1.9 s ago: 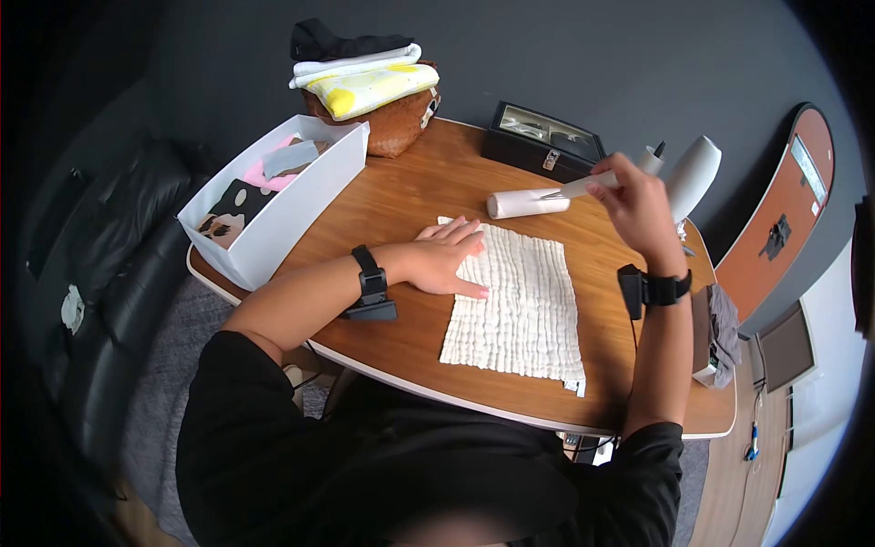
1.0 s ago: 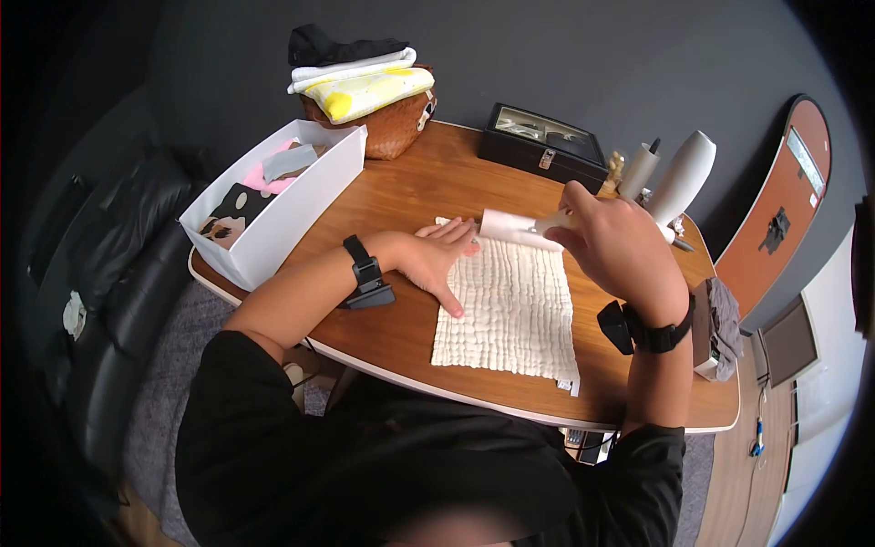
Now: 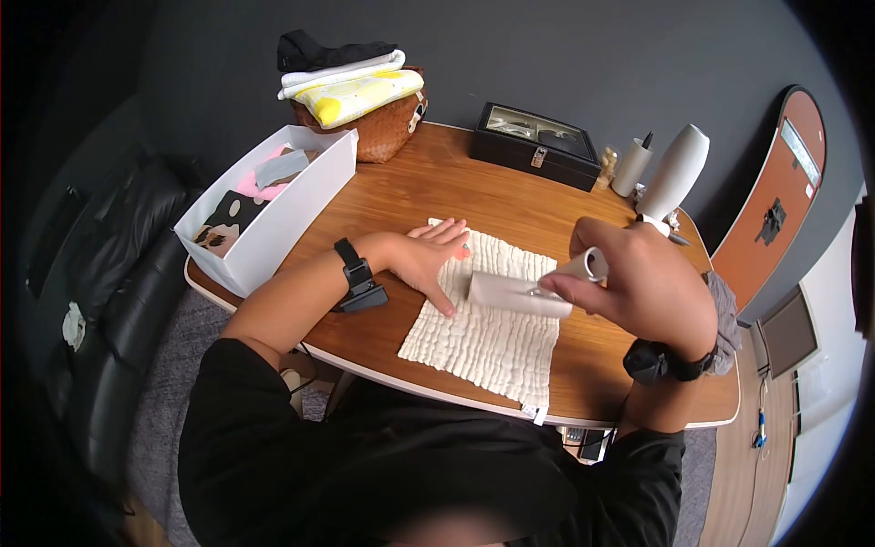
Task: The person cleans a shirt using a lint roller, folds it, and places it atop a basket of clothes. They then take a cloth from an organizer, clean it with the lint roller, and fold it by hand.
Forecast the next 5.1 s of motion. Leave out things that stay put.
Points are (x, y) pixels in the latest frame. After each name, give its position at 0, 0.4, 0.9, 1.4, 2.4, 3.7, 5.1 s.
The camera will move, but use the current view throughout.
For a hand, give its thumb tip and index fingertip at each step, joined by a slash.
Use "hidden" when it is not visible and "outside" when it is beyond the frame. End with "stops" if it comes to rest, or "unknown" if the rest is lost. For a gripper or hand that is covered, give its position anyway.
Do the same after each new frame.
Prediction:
white lint roller with handle: (522, 295) (515, 250) (515, 305) (528, 296) (542, 278) (440, 252) (435, 234)
cream muslin cloth with peach print: (488, 313) (484, 315) (481, 328) (486, 327) (507, 256) (473, 273) (476, 262)
right hand: (551, 292)/(588, 272) (556, 288)/(583, 261) (566, 364)/(592, 319) (593, 321)/(609, 287) (588, 315)/(607, 284) (512, 297)/(535, 274) (495, 239)/(522, 221)

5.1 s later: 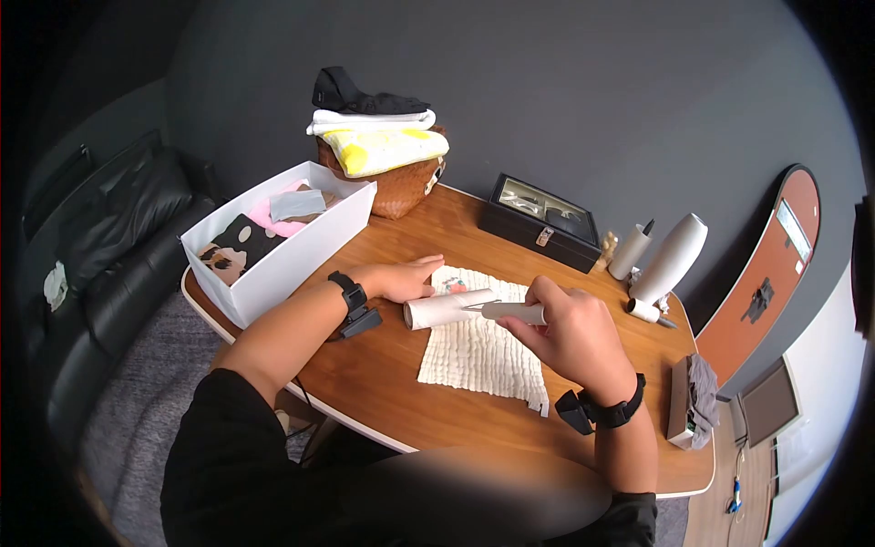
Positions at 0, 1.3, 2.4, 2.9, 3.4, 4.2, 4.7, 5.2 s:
white lint roller with handle: (454, 309) (457, 284) (488, 314) (513, 331) (507, 348) (528, 328) (523, 330) (495, 323)
cream muslin cloth with peach print: (484, 338) (489, 333) (497, 324) (492, 295) (487, 298) (502, 273) stops
left hand: (436, 290)/(441, 260) (458, 363)/(458, 343) (444, 359)/(450, 283) (445, 328)/(453, 268) (447, 313)/(453, 263) (456, 268)/(456, 254) stops
right hand: (509, 322)/(536, 308) (549, 341)/(564, 337) (585, 339)/(594, 338) (614, 320)/(615, 320) (612, 329)/(604, 331) (608, 284)/(600, 289) (610, 283)/(601, 289) (596, 285)/(589, 291)

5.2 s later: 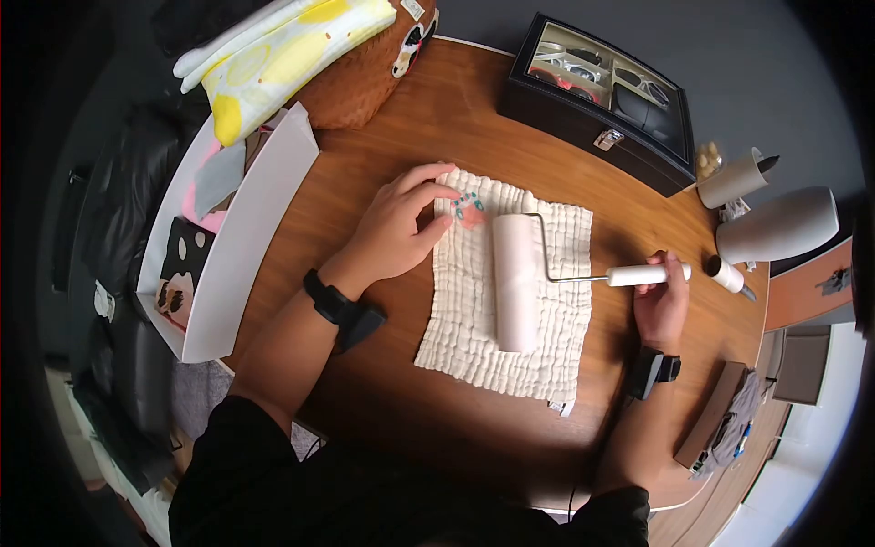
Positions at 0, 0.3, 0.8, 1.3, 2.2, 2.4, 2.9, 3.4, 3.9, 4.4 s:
white lint roller with handle: (517, 282) (587, 278) (514, 275) (531, 271) (478, 219) (481, 236) (490, 216) (477, 214) (518, 246) (490, 239)
cream muslin cloth with peach print: (492, 289) (511, 285) (542, 296) (508, 289) (511, 287) (510, 291) (507, 290) (507, 292) (503, 315) (508, 295)
right hand: (676, 252)/(664, 258) (713, 260)/(703, 267) (669, 253)/(649, 257) (677, 265)/(658, 267) (652, 253)/(616, 248) (642, 250)/(607, 249) (649, 253)/(614, 248) (644, 254)/(606, 249) (668, 256)/(642, 257) (649, 254)/(622, 254)

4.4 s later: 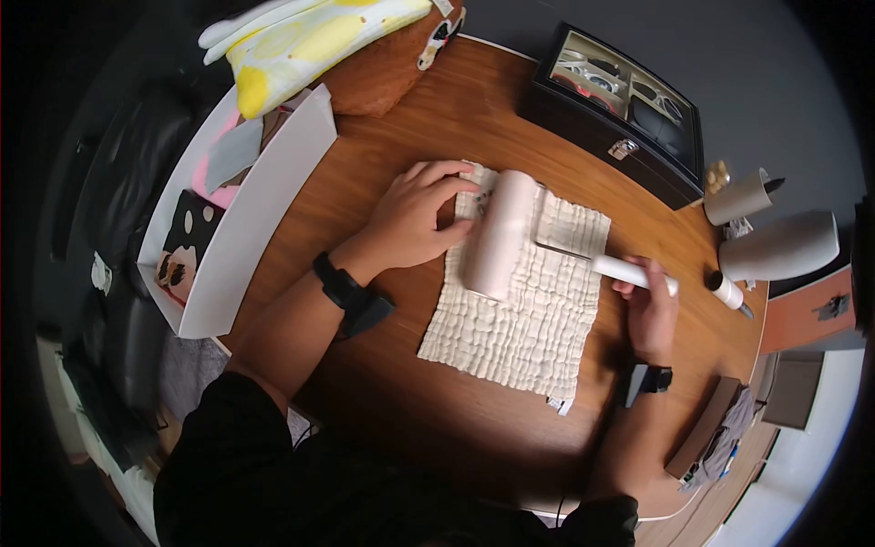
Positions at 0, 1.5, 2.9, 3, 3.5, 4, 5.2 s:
white lint roller with handle: (502, 235) (610, 261) (563, 242) (527, 228) (505, 220) (531, 230) (519, 301)
cream muslin cloth with peach print: (517, 290) (524, 283) (518, 280) (517, 295) (515, 285) (518, 296) (495, 304)
left hand: (463, 222)/(473, 191) (465, 220)/(475, 191) (465, 202)/(468, 178) (464, 201)/(469, 178) (462, 206)/(470, 187) stops
right hand: (655, 261)/(629, 260) (723, 277)/(716, 273) (699, 265)/(684, 264) (670, 266)/(653, 263) (649, 265)/(632, 255) (679, 267)/(664, 265) (673, 267)/(664, 269)

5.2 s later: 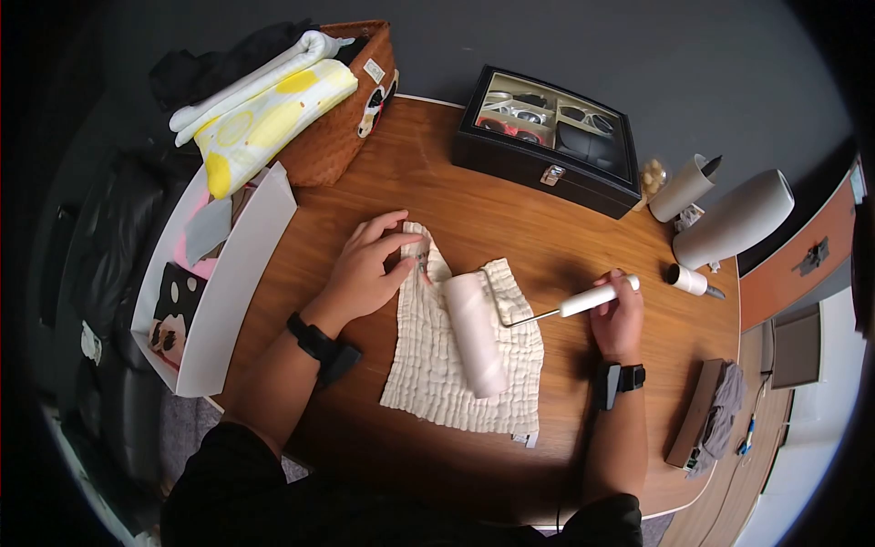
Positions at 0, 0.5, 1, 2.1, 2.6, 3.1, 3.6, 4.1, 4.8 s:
white lint roller with handle: (476, 334) (538, 324) (516, 328) (483, 332) (493, 326) (443, 337) (543, 312) (452, 329) (544, 309)
cream muslin cloth with peach print: (451, 339) (466, 333) (461, 326) (452, 325) (460, 326) (472, 323) (459, 327) (476, 326) (462, 327)
right hand: (618, 272)/(610, 275) (661, 272)/(654, 281) (647, 265)/(636, 274) (620, 276)/(611, 282) (621, 269)/(615, 272) (583, 281)/(574, 293) (662, 264)/(653, 267) (593, 278)/(584, 285) (667, 266)/(654, 271)

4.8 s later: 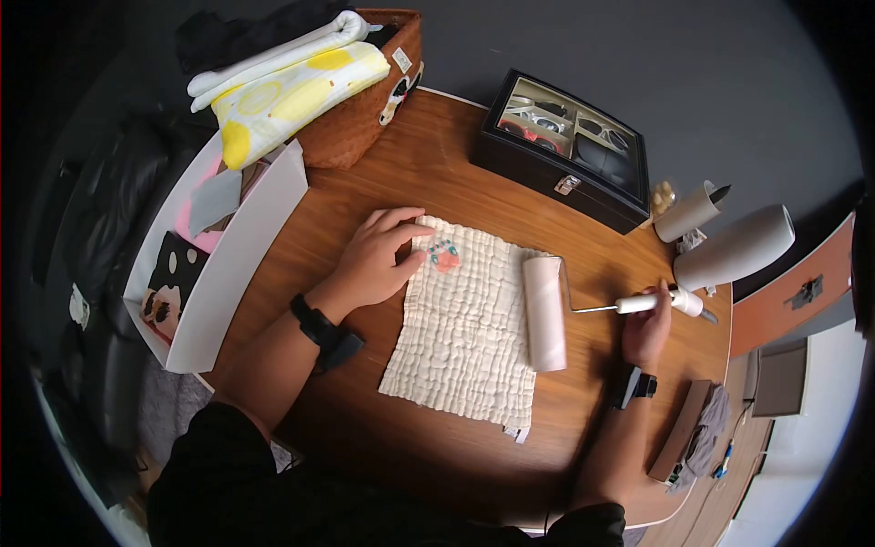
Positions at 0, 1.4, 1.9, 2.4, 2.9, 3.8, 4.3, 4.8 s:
white lint roller with handle: (545, 313) (451, 313) (548, 307) (474, 306) (509, 302) (521, 299) (507, 297) (470, 291)
cream muslin cloth with peach print: (469, 324) (476, 322) (464, 323) (451, 323) (472, 321) (474, 320) hidden hidden
right hand: (668, 284)/(655, 288) (586, 294)/(576, 296) (669, 283)/(658, 285) (613, 280)/(602, 285) (641, 282)/(630, 290) (654, 287)/(646, 288) (642, 282)/(636, 283) (608, 292)/(596, 291)

